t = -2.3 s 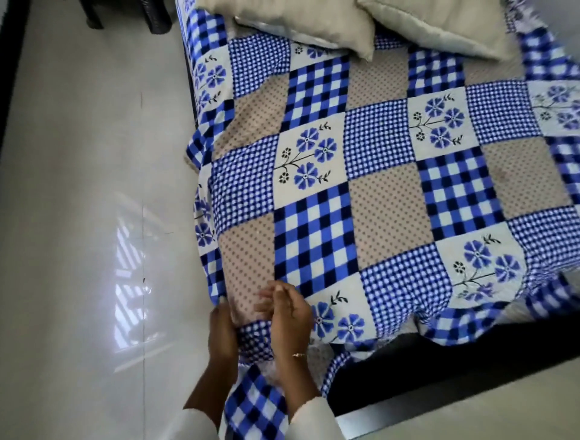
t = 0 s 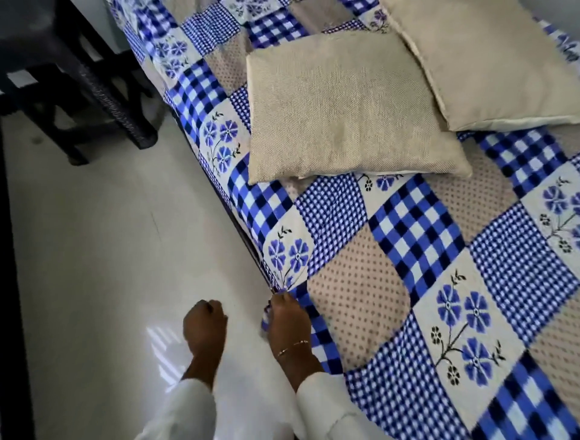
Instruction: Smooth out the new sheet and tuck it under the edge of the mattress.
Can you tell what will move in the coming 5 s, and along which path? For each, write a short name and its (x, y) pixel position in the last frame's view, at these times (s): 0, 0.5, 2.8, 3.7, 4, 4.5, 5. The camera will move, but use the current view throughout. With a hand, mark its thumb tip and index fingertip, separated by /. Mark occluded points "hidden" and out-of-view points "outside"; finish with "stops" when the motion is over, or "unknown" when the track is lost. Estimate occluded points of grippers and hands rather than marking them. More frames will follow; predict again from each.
blue and beige patchwork bedsheet: (408, 254) (375, 211) (406, 140) (406, 140) (406, 140) (406, 140) (312, 55)
beige woven cushion: (344, 109) (344, 109) (566, 396) outside stops
beige woven cushion: (485, 59) (485, 59) (485, 59) outside outside outside outside
left hand: (224, 305)/(230, 314) (256, 213)/(260, 233) (425, 247)/(427, 260) (570, 81)/outside outside (456, 167)/(442, 175) (212, 147)/(212, 156)
right hand: (264, 325)/(267, 319) (262, 243)/(267, 239) outside outside outside (497, 185)/(513, 171) (211, 190)/(232, 192)

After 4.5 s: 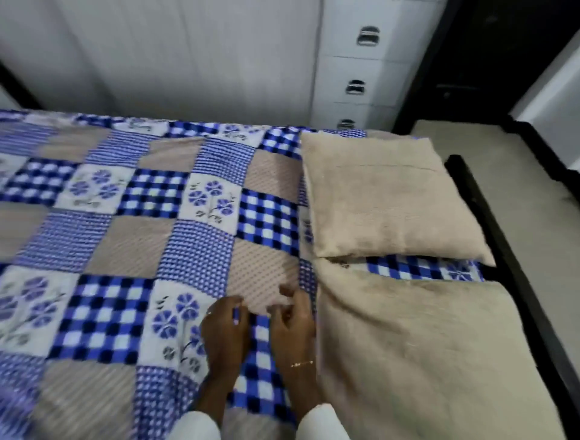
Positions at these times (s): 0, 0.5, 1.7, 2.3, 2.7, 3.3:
blue and beige patchwork bedsheet: (154, 245) (25, 320) outside outside outside outside
left hand: (243, 303)/(243, 303) outside outside outside outside outside
right hand: (276, 300)/(275, 284) outside outside outside outside outside

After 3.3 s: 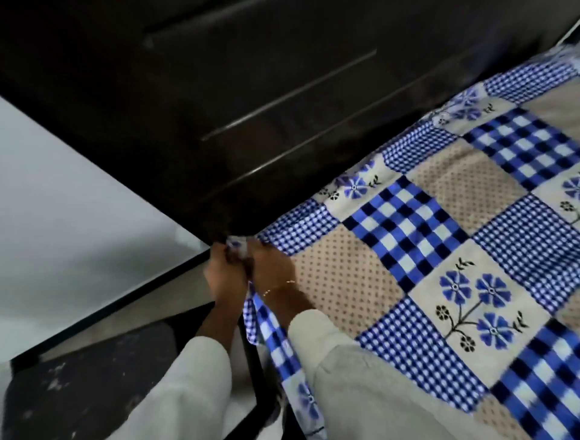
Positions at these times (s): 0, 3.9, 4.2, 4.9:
blue and beige patchwork bedsheet: (444, 254) outside outside hidden
left hand: (231, 256)/(234, 255) outside outside outside

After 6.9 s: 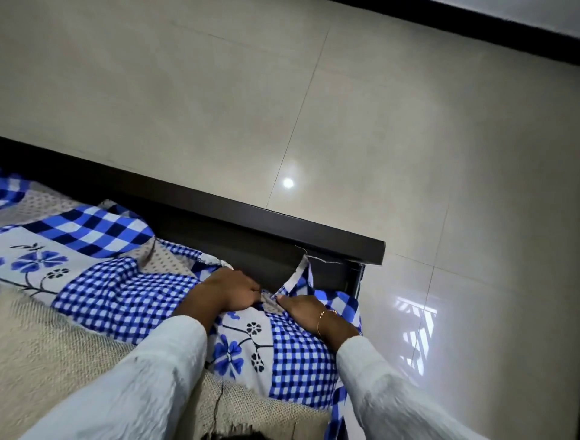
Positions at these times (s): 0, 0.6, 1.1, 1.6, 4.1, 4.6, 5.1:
blue and beige patchwork bedsheet: (136, 295) (138, 294) (158, 304) (157, 306) hidden hidden outside
left hand: (262, 290)/(257, 292) (284, 238)/(305, 279) (339, 284)/(309, 296) (303, 265)/(292, 275) unknown
right hand: (274, 294)/(279, 304) (338, 261)/(320, 292) (321, 301)/(312, 309) (302, 305)/(305, 315) unknown

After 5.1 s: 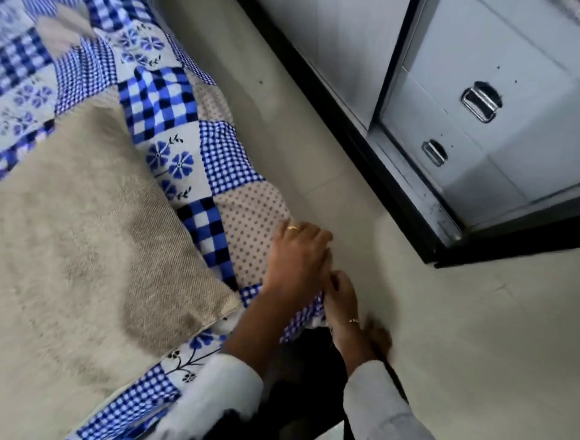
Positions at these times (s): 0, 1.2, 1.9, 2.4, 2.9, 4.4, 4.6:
blue and beige patchwork bedsheet: (190, 154) (171, 87) (161, 110) (188, 134) (209, 158) (144, 81) (93, 54)
left hand: (329, 251)/(330, 245) (323, 186)/(312, 199) (292, 222)/(293, 223) (307, 220)/(308, 219) (307, 240)/(302, 236) (281, 181)/(269, 169) (243, 162)/(213, 143)
right hand: (319, 256)/(320, 286) (285, 163)/(279, 170) (289, 189)/(287, 191) (294, 189)/(295, 191) (302, 254)/(300, 253) (304, 224)/(303, 219) (288, 196)/(286, 194)

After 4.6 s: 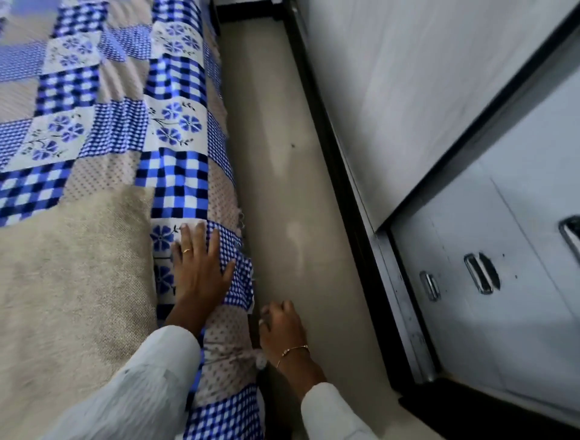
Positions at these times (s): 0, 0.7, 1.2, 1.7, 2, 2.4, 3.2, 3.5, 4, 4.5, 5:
blue and beige patchwork bedsheet: (127, 136) (83, 46) (92, 10) outside outside outside outside outside outside outside outside
left hand: (232, 260)/(211, 232) (184, 111)/(164, 110) (206, 68)/(193, 56) (195, 8)/(179, 0) outside outside outside outside outside outside outside
right hand: (261, 314)/(262, 307) (197, 94)/(211, 106) (218, 67)/(223, 80) (217, 25)/(221, 40) outside/(198, 0) outside outside outside outside outside outside

